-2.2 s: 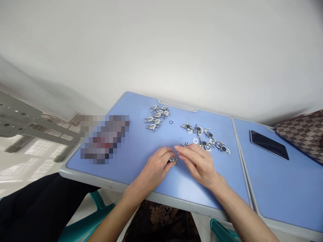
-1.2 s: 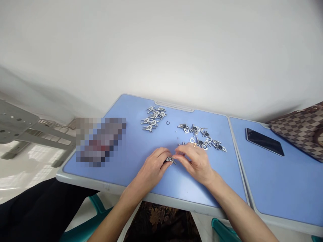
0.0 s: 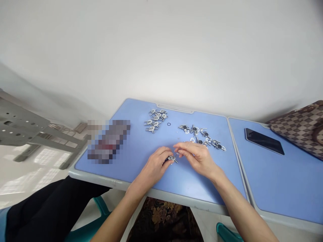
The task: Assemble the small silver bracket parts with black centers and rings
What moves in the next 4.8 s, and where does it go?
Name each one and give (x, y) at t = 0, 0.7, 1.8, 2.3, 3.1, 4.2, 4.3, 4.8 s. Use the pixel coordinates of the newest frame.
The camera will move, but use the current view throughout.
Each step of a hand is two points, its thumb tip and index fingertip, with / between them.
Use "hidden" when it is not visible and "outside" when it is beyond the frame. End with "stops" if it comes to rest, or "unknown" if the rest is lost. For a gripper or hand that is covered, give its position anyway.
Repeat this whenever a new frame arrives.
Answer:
right hand: (182, 151)/(173, 147) (177, 152)/(172, 148) (183, 148)/(177, 152) (181, 151)/(172, 148) (173, 153)/(177, 155) (171, 155)/(167, 155) (170, 157)/(164, 153) (172, 152)/(167, 152)

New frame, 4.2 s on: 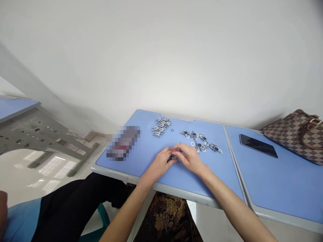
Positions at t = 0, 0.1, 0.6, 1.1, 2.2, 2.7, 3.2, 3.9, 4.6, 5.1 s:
silver bracket with black center: (174, 157) (173, 157) (174, 157) (173, 157) (174, 157) (175, 157) (175, 157) (175, 156) (176, 155) (168, 132)
small thin screwdriver: hidden hidden hidden hidden hidden (180, 152) (180, 152) (180, 152) (183, 150) (194, 140)
left hand: (176, 159)/(178, 156) (176, 159)/(178, 155) (176, 160)/(177, 156) (176, 158)/(177, 156) (175, 158)/(176, 157) (176, 159)/(177, 158) (176, 159)/(177, 157) (176, 159)/(177, 159) (173, 157)/(175, 156) (167, 132)/(168, 132)
right hand: (174, 151)/(171, 152) (173, 153)/(169, 150) (175, 148)/(171, 150) (174, 150)/(170, 150) (176, 149)/(175, 151) (181, 148)/(180, 151) (177, 150)/(177, 152) (182, 148)/(180, 150) (187, 141)/(187, 144) (201, 132)/(200, 135)

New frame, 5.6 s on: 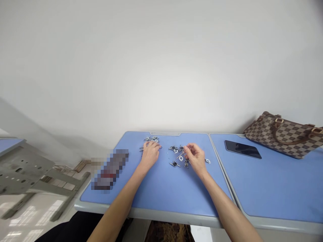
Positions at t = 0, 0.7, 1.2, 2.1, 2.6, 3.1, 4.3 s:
silver bracket with black center: (175, 164) (175, 164) (175, 164) (173, 172) (169, 182) (170, 182) (170, 184)
small thin screwdriver: (181, 154) (183, 152) (184, 152) (184, 151) (190, 153) hidden hidden
thin black ring: (163, 151) (167, 156) hidden hidden (169, 163) stops
left hand: (157, 150)/(163, 149) (160, 162)/(169, 158) (166, 165)/(175, 163) (174, 173)/(175, 171) (167, 183)/(172, 180) (169, 186)/(171, 177) (170, 188)/(169, 185)
right hand: (184, 147)/(186, 149) (187, 145)/(188, 148) (187, 145)/(188, 147) (188, 144)/(189, 147) (194, 145)/(190, 144) (183, 161)/(190, 167) (175, 183)/(177, 185)

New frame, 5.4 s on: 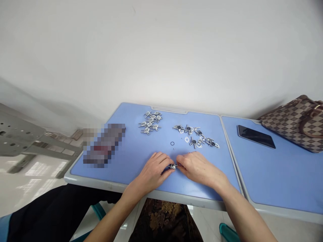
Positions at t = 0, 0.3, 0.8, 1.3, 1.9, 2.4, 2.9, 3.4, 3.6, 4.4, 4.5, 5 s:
thin black ring: (173, 143) (173, 143) (173, 143) (172, 144) hidden hidden (174, 141) (171, 145) (172, 145) (182, 162) (181, 163) (176, 165)
left hand: (173, 168)/(173, 167) (173, 168)/(174, 167) (165, 159)/(166, 162) (162, 154)/(161, 159) (162, 148)/(163, 145) (167, 142)/(162, 142) (173, 141)/(171, 142) (171, 143)/(169, 147) (171, 144)/(170, 147) (174, 170)/(176, 163) (174, 170)/(176, 165) (173, 168)/(173, 166)
right hand: (180, 163)/(182, 166) (180, 167)/(180, 163) (191, 143)/(189, 145) (175, 143)/(174, 138) (176, 144)/(174, 142) (177, 143)/(173, 143) (175, 144)/(174, 146) (174, 147)/(173, 143) (173, 146)/(173, 144) (184, 161)/(180, 162) (184, 164)/(179, 165) (181, 166)/(181, 167)

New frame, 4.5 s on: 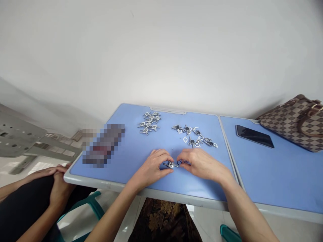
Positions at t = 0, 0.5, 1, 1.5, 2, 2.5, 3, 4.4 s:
thin black ring: (179, 163) (174, 164) (172, 164) stops
left hand: (172, 169)/(174, 165) (171, 167)/(171, 166) (171, 167)/(170, 167) (172, 168)/(170, 167) (171, 166)/(173, 166) (170, 167)/(171, 164) (170, 166)/(171, 164) (159, 150)/(162, 151)
right hand: (182, 163)/(177, 164) (179, 165)/(179, 167) (180, 166)/(179, 168) (176, 166)/(173, 165) (185, 157)/(185, 161) (190, 154)/(188, 159) (195, 145)/(191, 146) (185, 140)/(185, 139)

